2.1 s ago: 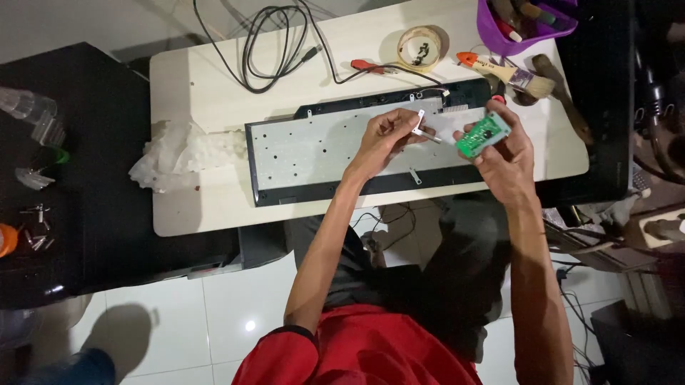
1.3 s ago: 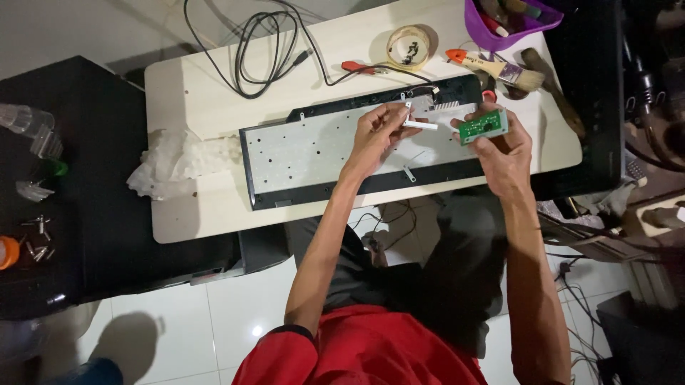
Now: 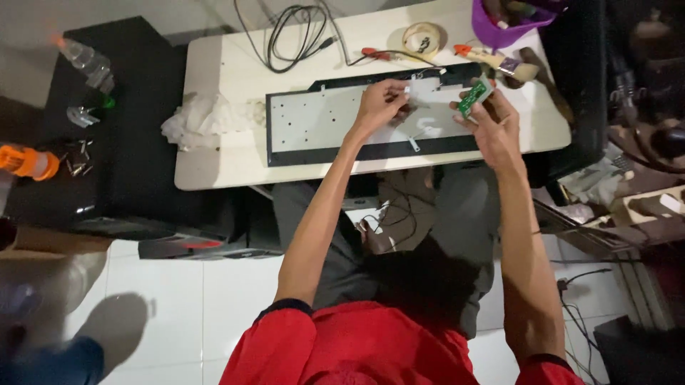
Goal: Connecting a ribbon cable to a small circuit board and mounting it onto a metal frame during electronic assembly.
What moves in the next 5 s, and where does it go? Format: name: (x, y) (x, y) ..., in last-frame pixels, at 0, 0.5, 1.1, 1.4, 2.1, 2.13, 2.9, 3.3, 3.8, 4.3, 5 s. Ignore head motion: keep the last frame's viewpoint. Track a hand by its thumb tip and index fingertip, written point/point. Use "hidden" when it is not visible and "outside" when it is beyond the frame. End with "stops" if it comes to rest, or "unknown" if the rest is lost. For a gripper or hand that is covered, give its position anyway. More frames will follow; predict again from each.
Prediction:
small green and brown circuit board: (474, 98) (469, 96) (475, 69) (466, 64) (468, 65) (467, 65) (442, 84) (438, 69) (474, 64) (459, 66) (451, 75)
left hand: (409, 96)/(409, 85) (408, 97)/(410, 87) (414, 96)/(416, 85) (427, 90)/(429, 83) (433, 87)/(438, 78) (431, 89)/(436, 79) (407, 107)/(409, 102) (403, 112)/(402, 106) (399, 113)/(400, 97) (404, 114)/(398, 113) (403, 112)/(393, 86)
right hand: (473, 104)/(475, 81) (453, 111)/(466, 82) (472, 83)/(467, 55) (464, 78)/(457, 51) (464, 81)/(460, 53) (465, 80)/(460, 52) (430, 104)/(444, 77) (437, 76)/(443, 61) (470, 74)/(478, 60) (450, 76)/(463, 60) (452, 76)/(455, 66)

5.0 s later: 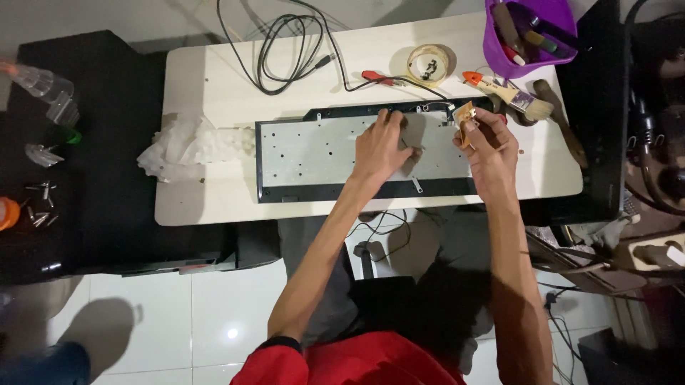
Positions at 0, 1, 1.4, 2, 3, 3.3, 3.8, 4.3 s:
small green and brown circuit board: (466, 122) (464, 123) (463, 125) (460, 123) (444, 104) (435, 108) (440, 106) (441, 106)
small metal bracket strip: hidden hidden (416, 124) (443, 104) (427, 108) (426, 92) (429, 94) (434, 91)
left hand: (409, 151)/(399, 121) (403, 160)/(399, 135) (408, 156)/(402, 123) (447, 105)/(442, 102) (426, 96)/(426, 90) (420, 92)/(421, 86) (423, 97)/(429, 88) (427, 102)/(431, 85)
right hand: (467, 124)/(470, 111) (465, 128)/(469, 116) (461, 129)/(467, 115) (454, 126)/(466, 119) (440, 105)/(450, 95) (429, 114)/(441, 102) (436, 110)/(449, 101) (435, 109)/(445, 101)

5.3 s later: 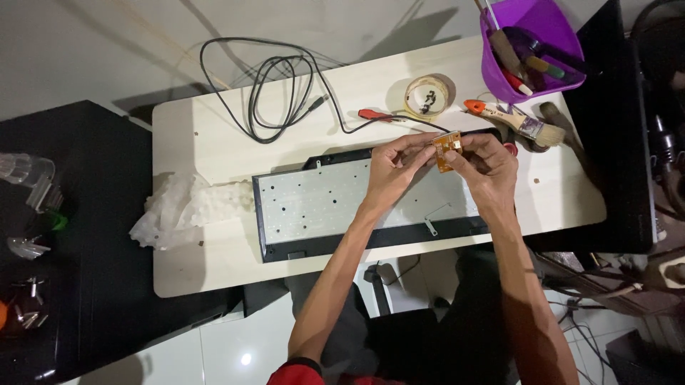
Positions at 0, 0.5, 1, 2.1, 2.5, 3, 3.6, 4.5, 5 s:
left hand: (436, 148)/(438, 132) (439, 149)/(441, 133) (441, 156)/(444, 145) (438, 153)/(447, 145) (435, 154)/(446, 143) (439, 154)/(452, 140) (432, 152)/(444, 144) (436, 154)/(444, 147) (427, 148)/(431, 140)
right hand: (439, 154)/(452, 144) (442, 155)/(456, 146) (447, 160)/(460, 151) (444, 162)/(456, 153) (447, 163)/(457, 153) (447, 162)/(457, 150) (446, 164)/(456, 148) (464, 154)/(464, 152) (457, 158)/(460, 151)

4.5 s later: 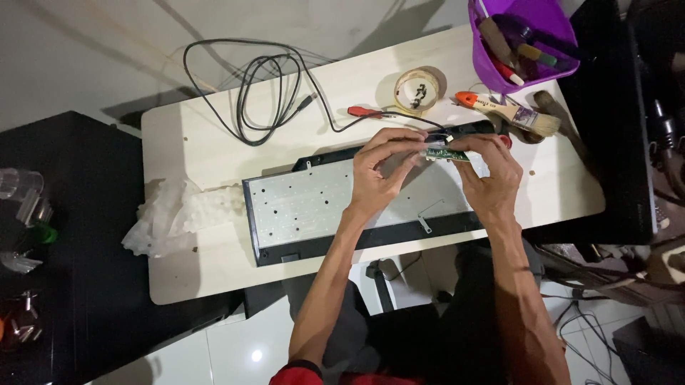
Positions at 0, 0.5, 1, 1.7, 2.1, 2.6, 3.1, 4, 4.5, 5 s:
small green and brown circuit board: (446, 154) (439, 145) (431, 142) (432, 145) (434, 144) (434, 144) (437, 147) (427, 142) (414, 141) (415, 145)
left hand: (423, 151)/(430, 144) (414, 145)/(418, 137) (417, 146)/(414, 138) (422, 148)/(419, 138) (418, 148)/(414, 138) (419, 148)/(417, 136) (422, 151)/(422, 137) (414, 146)/(412, 134) (403, 147)/(398, 134) (403, 152)/(399, 138)
right hand: (454, 149)/(453, 147) (447, 153)/(450, 146) (452, 148)/(456, 129) (450, 147)/(455, 125) (446, 151)/(454, 135) (449, 152)/(458, 121) (448, 158)/(452, 132) (490, 156)/(485, 142) (475, 175)/(472, 151) (461, 182)/(461, 154)

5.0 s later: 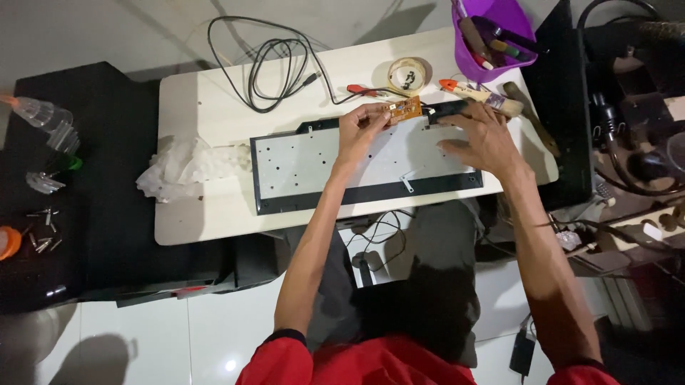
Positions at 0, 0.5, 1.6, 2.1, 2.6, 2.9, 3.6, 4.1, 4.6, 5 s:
small green and brown circuit board: (404, 110) (403, 114) (431, 108) (445, 108) (449, 114) (447, 115) (425, 98) (441, 110) (446, 112) (449, 110)
left hand: (393, 115)/(391, 104) (389, 117)/(387, 107) (419, 111)/(414, 103) (430, 110)/(430, 103) (432, 115)/(434, 110) (433, 117)/(436, 110) (409, 104)/(407, 96) (425, 112)/(425, 112) (430, 110)/(431, 107) (428, 116)/(433, 109)
right hand: (440, 146)/(441, 123) (445, 133)/(444, 126) (450, 133)/(451, 122) (451, 132)/(467, 114) (456, 121)/(459, 114) (449, 114)/(453, 107) (434, 106)/(435, 93) (446, 68)/(427, 106) (436, 115)/(433, 104) (437, 126)/(434, 106)

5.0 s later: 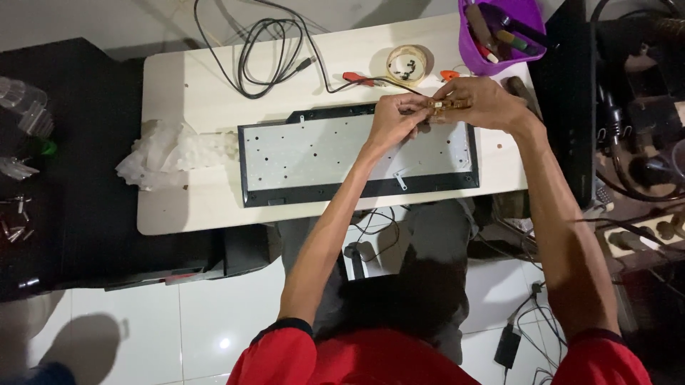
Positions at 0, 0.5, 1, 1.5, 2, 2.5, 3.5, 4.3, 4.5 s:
small green and brown circuit board: (449, 105) (449, 105) (459, 97) (533, 99) (453, 109) (443, 108) stops
small metal bracket strip: hidden hidden hidden hidden (407, 93) (402, 89) (400, 82) stops
left hand: (427, 110)/(432, 102) (428, 110)/(433, 101) (409, 109)/(424, 78) (421, 108)/(423, 92) (412, 90)/(412, 89) (407, 87)/(406, 85) (404, 84)/(399, 84) stops
right hand: (436, 122)/(434, 99) (437, 119)/(434, 98) (457, 103)/(452, 84) (540, 110)/(529, 69) (453, 118)/(443, 98) (430, 117)/(430, 99) (434, 117)/(426, 98) (428, 120)/(423, 101) (429, 120)/(424, 102)

